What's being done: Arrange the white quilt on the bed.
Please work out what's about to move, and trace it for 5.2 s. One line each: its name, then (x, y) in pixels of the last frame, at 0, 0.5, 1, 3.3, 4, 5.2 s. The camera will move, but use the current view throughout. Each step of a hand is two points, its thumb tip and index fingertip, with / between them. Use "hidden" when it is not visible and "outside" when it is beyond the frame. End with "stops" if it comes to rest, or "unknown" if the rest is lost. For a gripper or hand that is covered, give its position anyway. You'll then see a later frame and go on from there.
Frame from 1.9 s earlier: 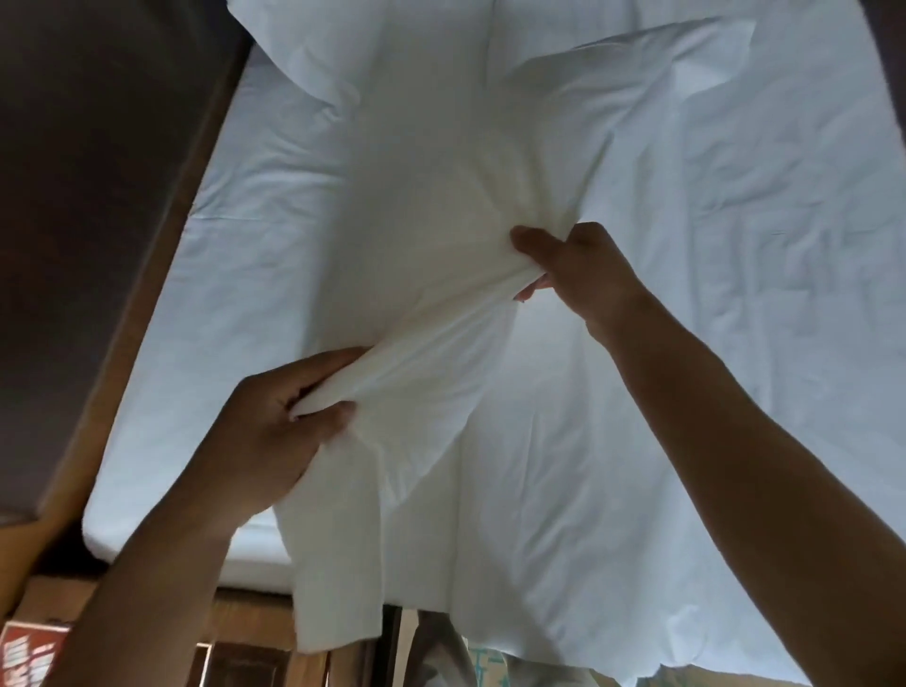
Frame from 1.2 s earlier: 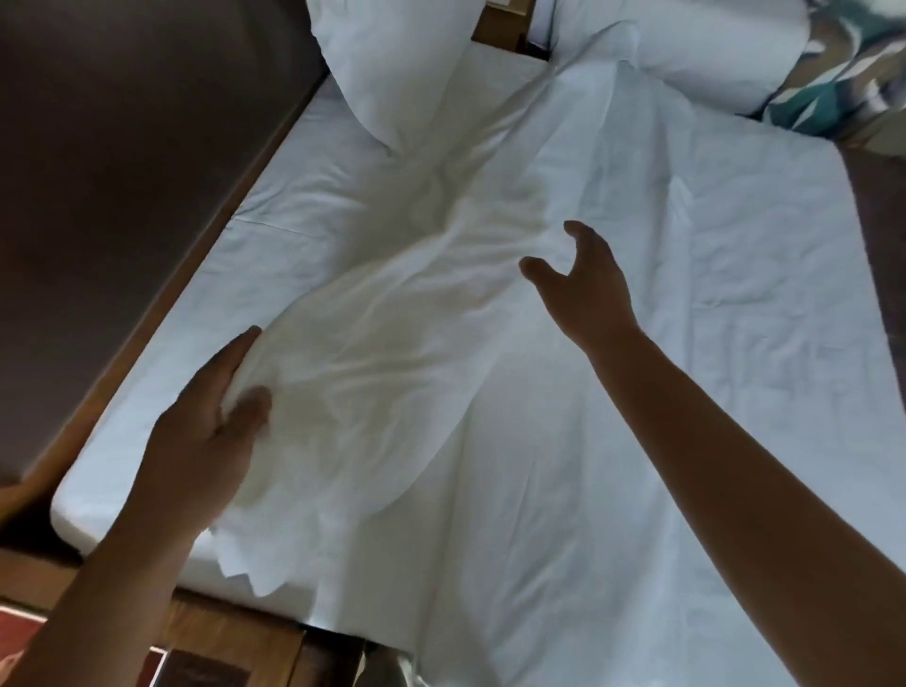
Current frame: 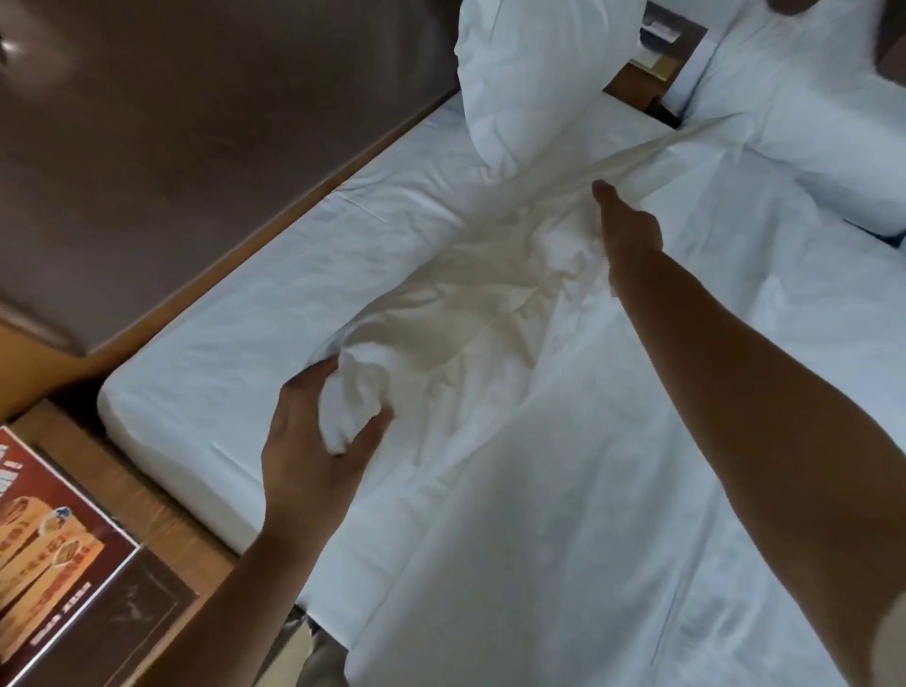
white pillow: (517, 283) (507, 290) (465, 276) (123, 251) (47, 304) (45, 305)
left hand: (394, 414)/(334, 359) (362, 407)/(315, 358) (261, 369)/(250, 340) outside outside outside
right hand: (596, 178)/(611, 224) (549, 240)/(569, 272) (547, 221)/(554, 226) (221, 175)/(251, 201) (156, 210)/(183, 253) (128, 230)/(139, 199)

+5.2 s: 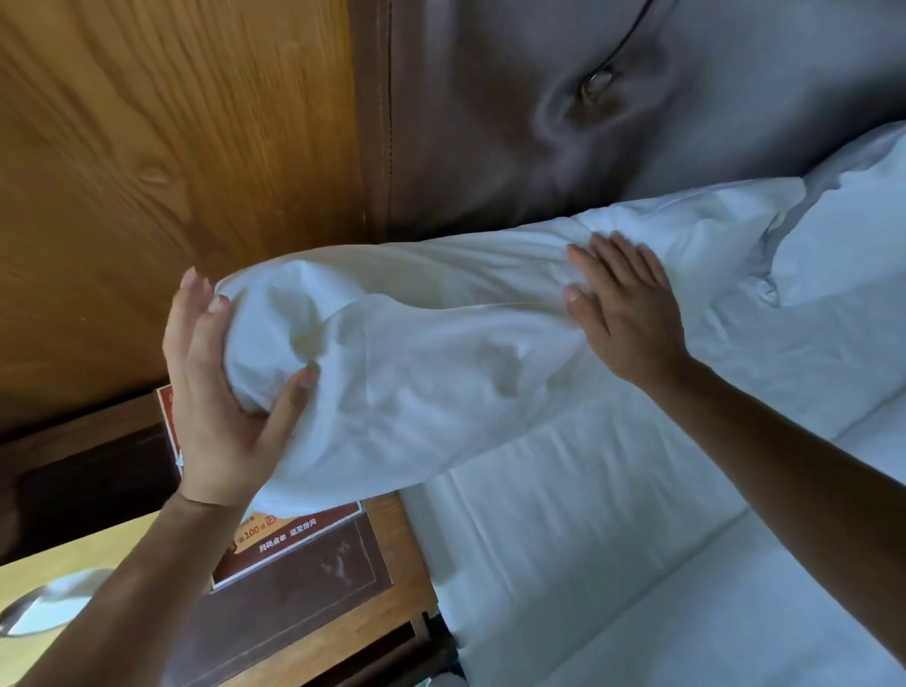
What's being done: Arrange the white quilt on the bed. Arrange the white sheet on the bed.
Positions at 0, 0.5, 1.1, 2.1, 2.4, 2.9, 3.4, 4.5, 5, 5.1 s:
white pillow: (503, 333) (508, 329) (509, 330) (621, 290) (617, 284) (598, 297) (568, 332) stops
left hand: (306, 363)/(225, 297) (314, 389)/(257, 323) (310, 390)/(258, 333) (522, 286)/(489, 247) (516, 290)/(484, 249) (475, 309)/(442, 264) (511, 276)/(477, 208) unknown
right hand: (574, 283)/(579, 249) (589, 215)/(603, 278) (593, 256)/(610, 274) (727, 190)/(742, 209) (716, 192)/(740, 209) (692, 223)/(716, 248) (752, 249)/(752, 262) unknown

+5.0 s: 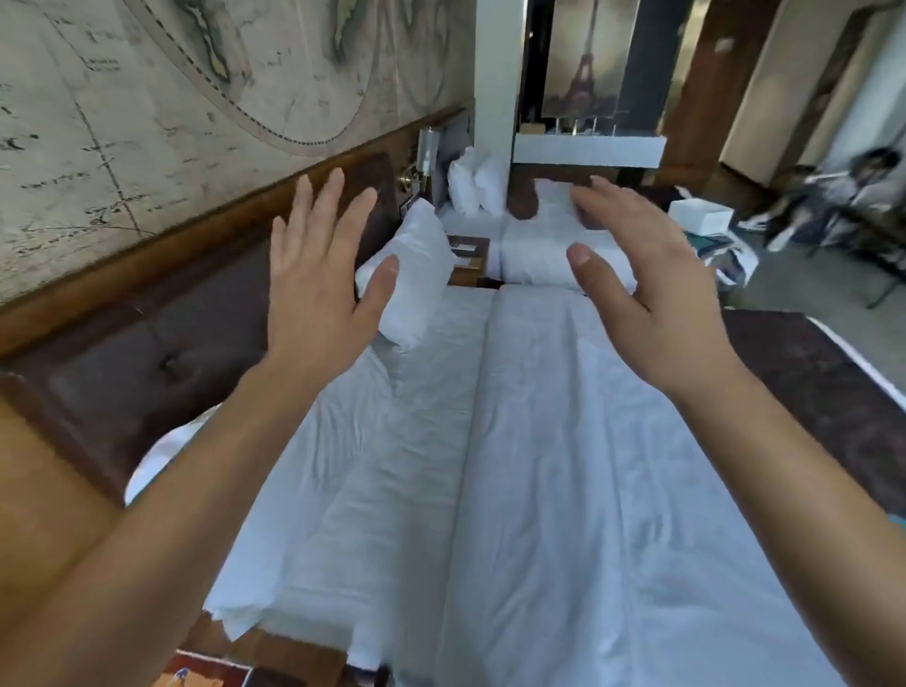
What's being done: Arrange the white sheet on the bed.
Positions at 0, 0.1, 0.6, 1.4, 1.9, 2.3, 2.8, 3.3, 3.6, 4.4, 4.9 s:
left hand: (388, 252)/(364, 192) (460, 264)/(440, 203) (713, 304)/(714, 244) outside outside outside outside outside outside outside outside
right hand: (582, 248)/(581, 195) (652, 266)/(657, 212) outside outside unknown

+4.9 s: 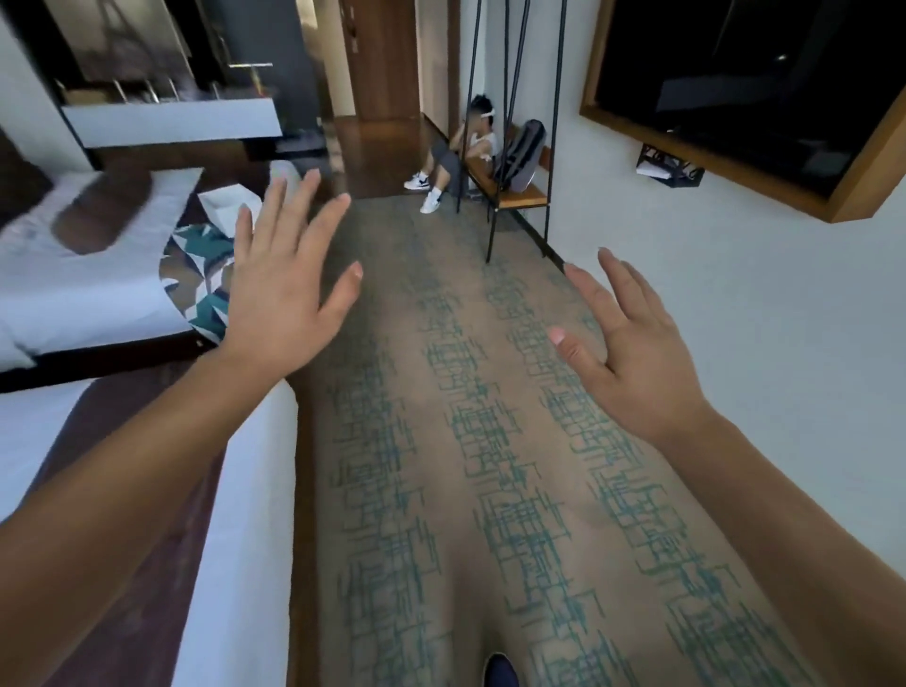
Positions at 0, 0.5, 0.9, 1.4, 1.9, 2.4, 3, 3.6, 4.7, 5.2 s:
left hand: (351, 260)/(334, 199) (308, 178)/(284, 136) (275, 153)/(253, 125) (240, 107)/(219, 85) (211, 86)/(184, 67) (151, 82)/(124, 66) (91, 80)/(64, 71) outside outside outside
right hand: (561, 326)/(573, 264) (485, 184)/(486, 148) (403, 147)/(403, 119) (336, 108)/(334, 87) (295, 76)/(290, 56) (231, 82)/(223, 64) (158, 80)/(147, 71) (63, 84)/(45, 72) outside outside

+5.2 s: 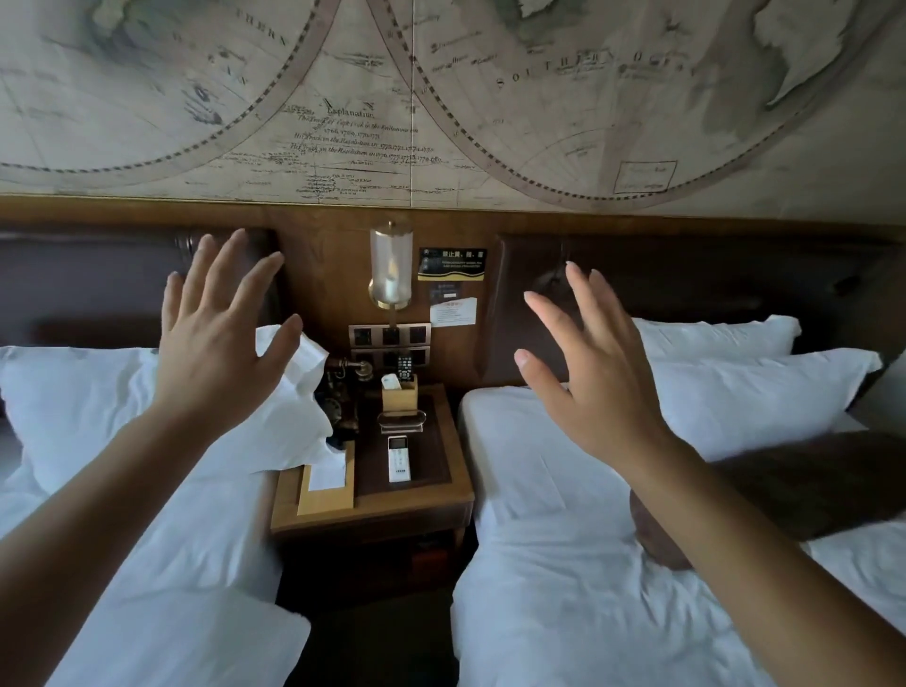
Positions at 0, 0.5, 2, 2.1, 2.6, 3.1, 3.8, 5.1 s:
white pillow: (142, 411) (142, 411) (142, 411) (142, 411) (162, 403) (131, 415) (144, 448) (158, 414)
left hand: (291, 317)/(268, 257) (288, 228)/(274, 191) (189, 286)/(176, 278) (198, 293)/(187, 288) (225, 351)/(219, 349) (205, 369)/(194, 370) (166, 370)/(150, 397) (126, 369)/(129, 368)
right hand: (526, 347)/(533, 295) (417, 243)/(426, 206) (256, 267)/(259, 249) (254, 283)/(257, 268) (260, 363)/(263, 344) (262, 389)/(262, 368) (271, 337)/(278, 323) (235, 334)/(240, 324)

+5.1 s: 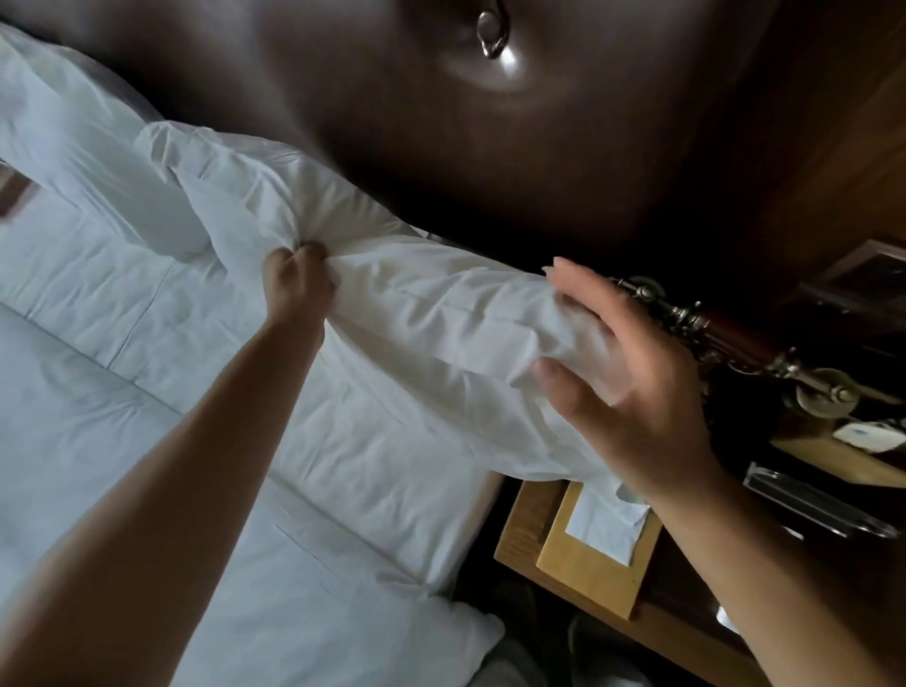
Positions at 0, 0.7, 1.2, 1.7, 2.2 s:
white pillow: (382, 305) (384, 304) (363, 281) (297, 241) (317, 216)
left hand: (320, 255)/(320, 265) (306, 235)/(324, 257) (280, 198)/(296, 197) (203, 158)/(210, 160) (252, 123)/(246, 137)
right hand: (537, 356)/(562, 274) (549, 396)/(582, 335) (521, 334)/(561, 290) (436, 228)/(455, 199) (482, 155)/(490, 154)

